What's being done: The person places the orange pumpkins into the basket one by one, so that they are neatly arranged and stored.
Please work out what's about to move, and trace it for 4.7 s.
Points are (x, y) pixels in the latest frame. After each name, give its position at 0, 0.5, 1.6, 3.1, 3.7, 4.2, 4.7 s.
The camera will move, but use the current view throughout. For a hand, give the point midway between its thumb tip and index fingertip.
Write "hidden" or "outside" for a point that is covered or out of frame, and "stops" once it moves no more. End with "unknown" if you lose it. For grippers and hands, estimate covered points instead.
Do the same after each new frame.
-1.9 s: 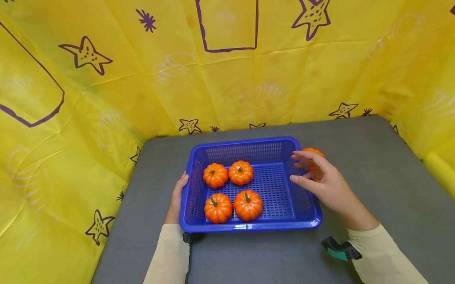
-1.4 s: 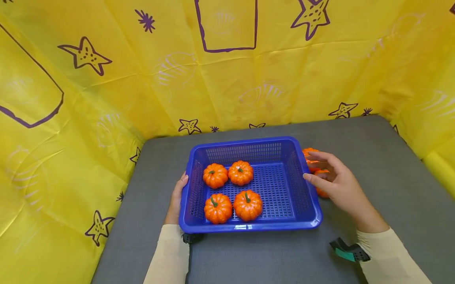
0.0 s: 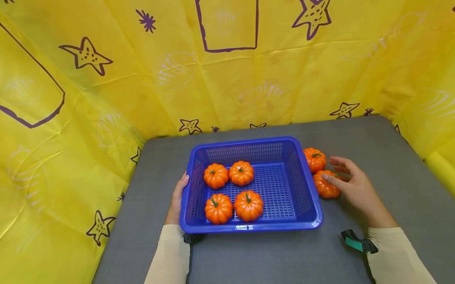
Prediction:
small orange pumpkin: (327, 185) (327, 184) (330, 182) (329, 177) (328, 176) (323, 175) (308, 175)
right hand: (327, 168) (324, 173) (329, 172) (329, 167) (330, 165) (323, 165) (306, 166)

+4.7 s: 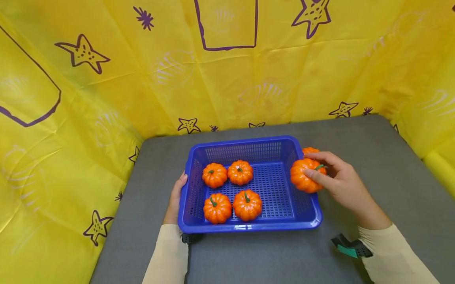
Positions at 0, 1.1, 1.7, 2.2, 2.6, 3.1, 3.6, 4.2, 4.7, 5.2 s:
small orange pumpkin: (307, 175) (286, 171) (281, 170) (280, 169) (276, 163) (270, 162) (269, 166) (271, 170) (272, 169) (275, 169)
right hand: (305, 166) (282, 163) (275, 162) (273, 161) (268, 158) (262, 157) (260, 163) (260, 168) (260, 166) (262, 157)

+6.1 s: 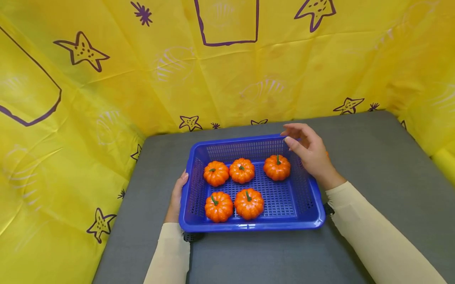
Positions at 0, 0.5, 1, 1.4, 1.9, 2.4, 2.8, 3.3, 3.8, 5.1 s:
small orange pumpkin: (318, 156) (318, 156) (318, 156) (318, 156) (318, 156) (317, 156) (317, 155) (319, 153) (321, 150) (317, 144)
right hand: (285, 134) (297, 131) (317, 132) (329, 137) (326, 143) (315, 153) (314, 154) (315, 152) (321, 147) (317, 143)

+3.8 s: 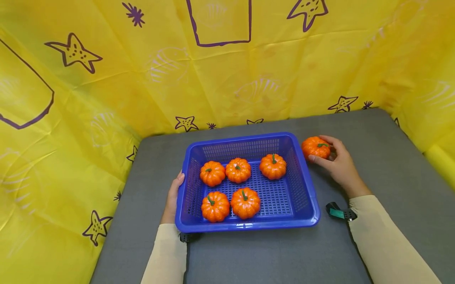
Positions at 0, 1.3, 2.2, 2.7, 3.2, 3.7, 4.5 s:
small orange pumpkin: (316, 149) (311, 143) (289, 157) (275, 172) (269, 186) (268, 193) (271, 200)
right hand: (316, 146) (312, 142) (289, 158) (274, 175) (266, 190) (264, 197) (267, 202)

